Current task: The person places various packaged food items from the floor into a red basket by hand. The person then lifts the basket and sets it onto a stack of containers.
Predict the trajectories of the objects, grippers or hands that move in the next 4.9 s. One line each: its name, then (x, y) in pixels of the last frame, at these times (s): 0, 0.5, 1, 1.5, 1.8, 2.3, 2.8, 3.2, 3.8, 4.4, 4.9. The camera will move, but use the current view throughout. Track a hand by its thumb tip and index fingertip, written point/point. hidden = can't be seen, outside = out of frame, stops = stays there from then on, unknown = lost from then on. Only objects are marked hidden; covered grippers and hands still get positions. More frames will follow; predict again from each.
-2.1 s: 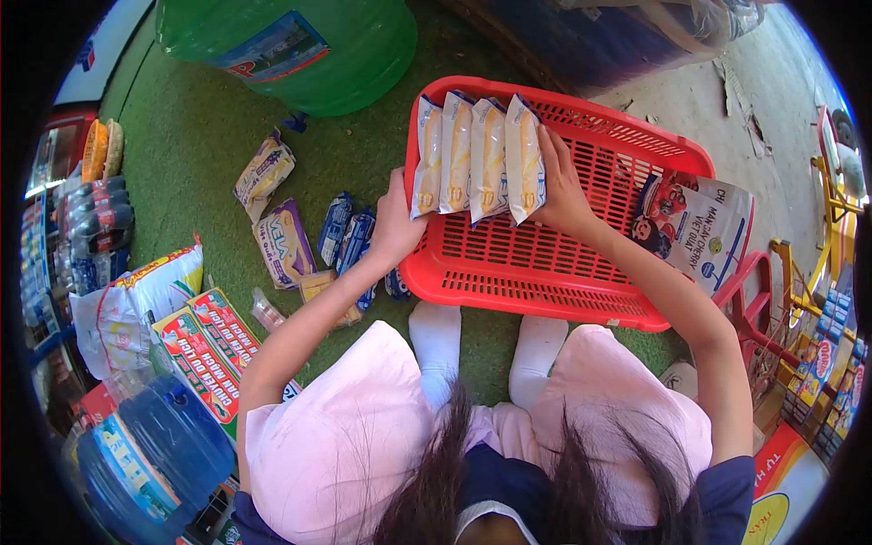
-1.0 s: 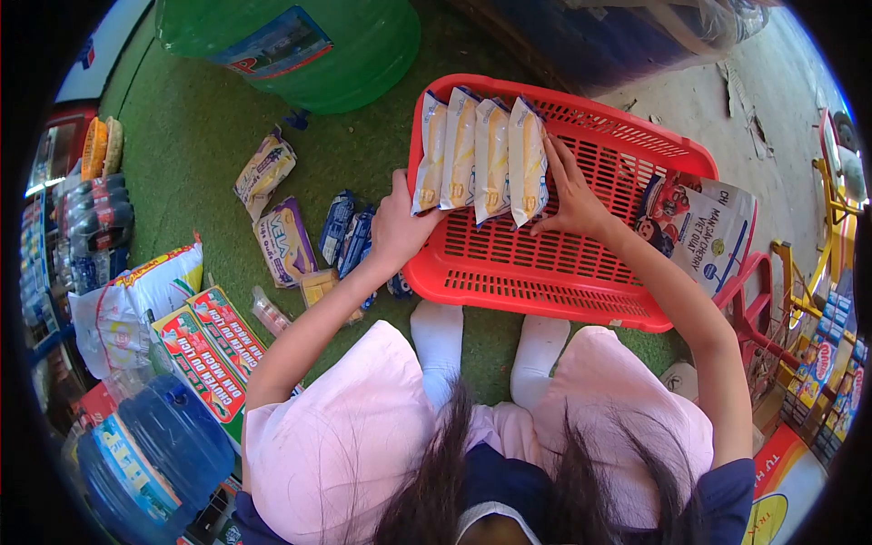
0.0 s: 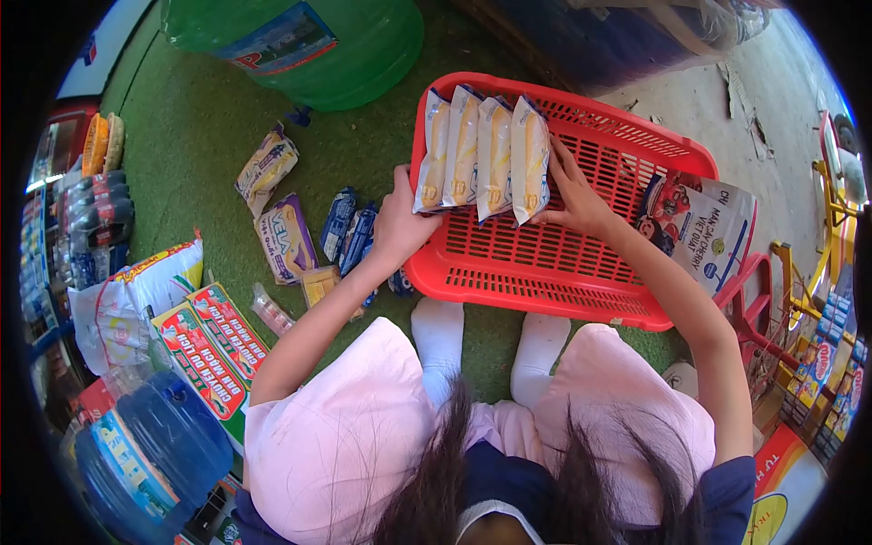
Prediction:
purple Vela sandwich pack: (267, 168) (271, 160) (272, 166) (290, 177) (287, 178) (395, 187) (481, 274) (479, 295) (473, 275) (460, 274) (474, 257)
left hand: (443, 209)/(416, 168) (287, 179)/(263, 157) (275, 190)/(237, 167) (294, 200)/(278, 183) (300, 196)/(283, 172) (441, 228)/(389, 154) (461, 305)/(462, 256) (459, 319)/(452, 267) (440, 282)/(446, 268) (463, 312)/(447, 261) (451, 321)/(434, 287)

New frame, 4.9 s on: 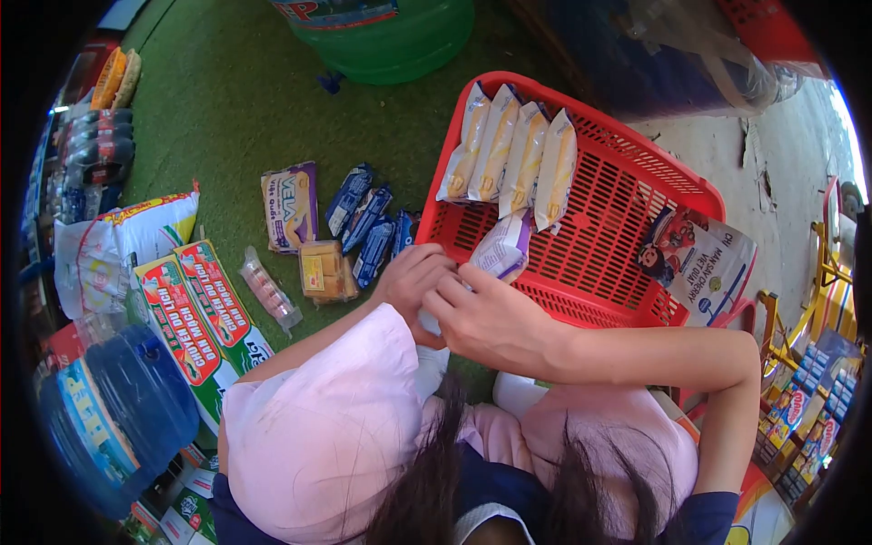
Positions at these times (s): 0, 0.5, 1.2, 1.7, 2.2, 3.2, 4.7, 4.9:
purple Vela sandwich pack: (499, 253) (459, 247) (471, 215) (438, 226) (454, 242) stops
purple Vela sandwich pack: (290, 207) (290, 207) (290, 207) (278, 206) (294, 201) (350, 172) (470, 259) (475, 255)
left hand: (458, 315)/(449, 278) (390, 211)/(411, 243) (444, 270)/(444, 232) (319, 207)/(301, 187) (311, 217)/(257, 197) (318, 186)/(339, 155) (435, 213)/(413, 202) (466, 255)/(433, 255)
right hand: (465, 327)/(467, 314) (480, 338)/(476, 326) (477, 287)/(468, 275) (453, 277)/(445, 274) (471, 293)/(482, 239) (470, 266)/(498, 185) (496, 245)/(472, 239) (492, 238)/(484, 236)

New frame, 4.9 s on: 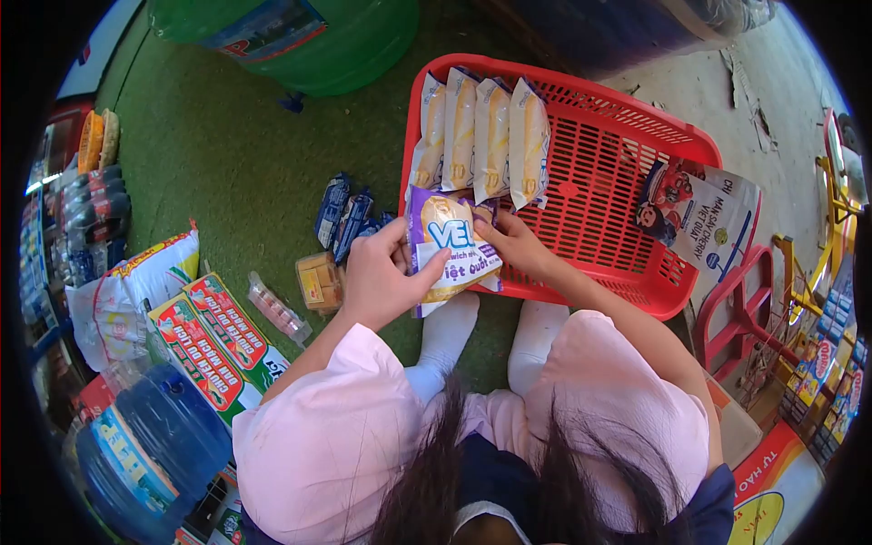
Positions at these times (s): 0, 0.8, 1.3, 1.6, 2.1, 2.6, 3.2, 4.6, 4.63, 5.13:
blue Oreo pack: (332, 208) (332, 208) (332, 208) (336, 198) (289, 190) (532, 321) (527, 317) (529, 312) (530, 312) (562, 303)
blue Oreo pack: (353, 223) (353, 223) (353, 223) (354, 214) (310, 208) (513, 317) (497, 308) (495, 305) (496, 305) (519, 299)
left hand: (439, 249)/(408, 254) (449, 253)/(439, 248) (327, 220)/(312, 206) (362, 227)/(319, 185) (280, 181)/(307, 172) (524, 309)/(542, 319) (517, 301)/(537, 318) (516, 281)/(542, 308) (517, 279)/(545, 306) (532, 273)/(560, 288)
right hand: (474, 224)/(470, 223) (488, 239)/(492, 213) (497, 242)/(496, 201) (502, 241)/(500, 196) (524, 268)/(516, 243) (554, 309)/(541, 269) (557, 306)/(543, 269) (558, 307)/(544, 270) (559, 307)/(545, 270) (565, 304)/(562, 263)

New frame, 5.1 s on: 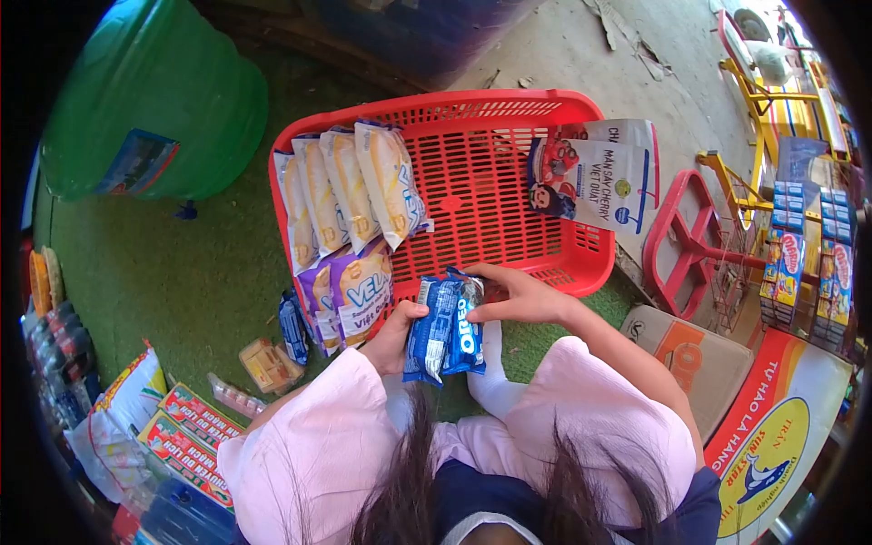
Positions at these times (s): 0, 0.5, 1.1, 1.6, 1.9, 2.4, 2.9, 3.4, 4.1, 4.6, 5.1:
blue Oreo pack: (466, 322) (512, 161) (527, 127) (538, 121) (553, 121) stops
blue Oreo pack: (431, 328) (443, 314) (444, 314) (443, 315) (440, 305) (471, 231) (520, 128) stops
blue Oreo pack: (293, 330) (293, 330) (293, 330) (293, 330) (293, 330) (293, 330) (293, 330) (295, 315) (396, 315) (396, 314) (405, 304)
blue Oreo pack: (305, 317) (305, 317) (305, 317) (305, 317) (305, 317) (305, 317) (305, 317) (310, 311) (435, 283) (538, 153) (542, 146)
left hand: (427, 303)/(466, 304) (433, 291)/(462, 294) (433, 295)/(454, 289) (432, 295)/(454, 288) (435, 302)/(447, 281) (442, 303)/(450, 276) (411, 366)/(442, 340) (329, 330)/(285, 299) (415, 374)/(391, 258) (409, 314)/(404, 272) (410, 337)/(379, 259)
right hand: (470, 320)/(460, 280) (520, 152)/(529, 130) (539, 109)/(565, 101) (554, 112)/(571, 96) (514, 157)/(531, 121) (477, 235)/(481, 195) (518, 119)/(554, 86) (468, 104)/(495, 49) (431, 333)/(398, 251) (560, 168)/(559, 131) (430, 314)/(415, 246)

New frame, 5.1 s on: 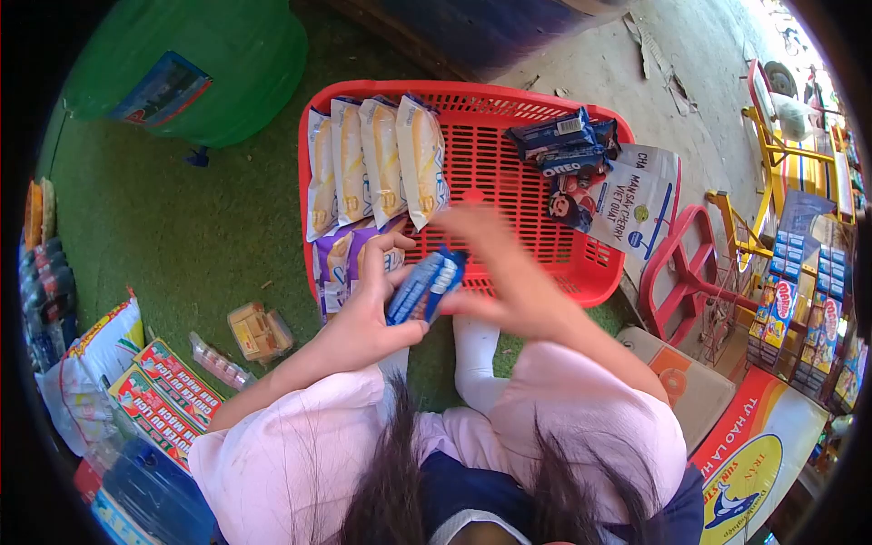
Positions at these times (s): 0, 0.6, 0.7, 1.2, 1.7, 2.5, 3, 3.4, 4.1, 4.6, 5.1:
blue Oreo pack: (425, 286) (539, 132) (528, 125) stops
left hand: (429, 321)/(408, 236) (360, 257)/(381, 245) (357, 261)/(385, 256) (358, 299)/(369, 283) (371, 343)/(390, 303) (277, 329)/(241, 328) (282, 331)/(232, 325) (282, 331)/(234, 310) (282, 327)/(242, 308) (287, 340)/(249, 313) (288, 336)/(246, 316)
right hand: (456, 299)/(453, 228) (527, 128)/(559, 114) (517, 121)/(548, 102) (507, 177)/(528, 138) (474, 235)/(467, 197) (468, 216)/(467, 190) (466, 215)/(468, 191) (466, 215)/(469, 192) (468, 215)/(470, 192) stops

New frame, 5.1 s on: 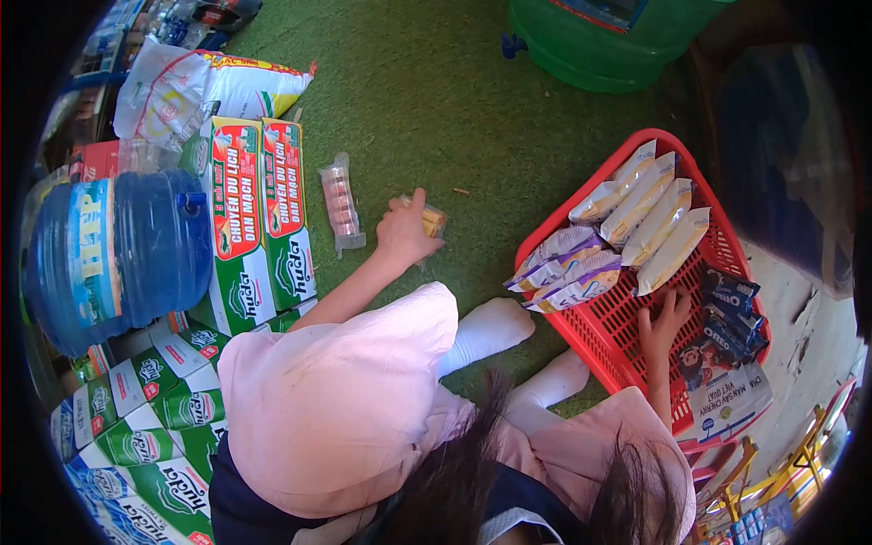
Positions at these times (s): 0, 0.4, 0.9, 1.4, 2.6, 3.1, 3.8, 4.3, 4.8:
clear box of yellow cakes: (426, 223) (427, 224) (428, 223) (426, 223) (629, 268) (638, 385) (657, 388) (645, 355) (608, 319)
left hand: (438, 245)/(418, 195) (437, 246)/(419, 195) (437, 245)/(417, 192) (442, 248)/(415, 188) (622, 317)/(651, 186) (659, 419)/(662, 344) (545, 387)/(613, 377) (545, 385)/(615, 377) (572, 355)/(597, 338)
right hand: (647, 309)/(661, 295) (648, 309)/(661, 294) (648, 309)/(660, 295) (646, 309)/(661, 293) (658, 371)/(696, 295) (629, 393)/(661, 366) (671, 398)/(668, 374) (653, 360)/(667, 349) (613, 324)/(629, 311)

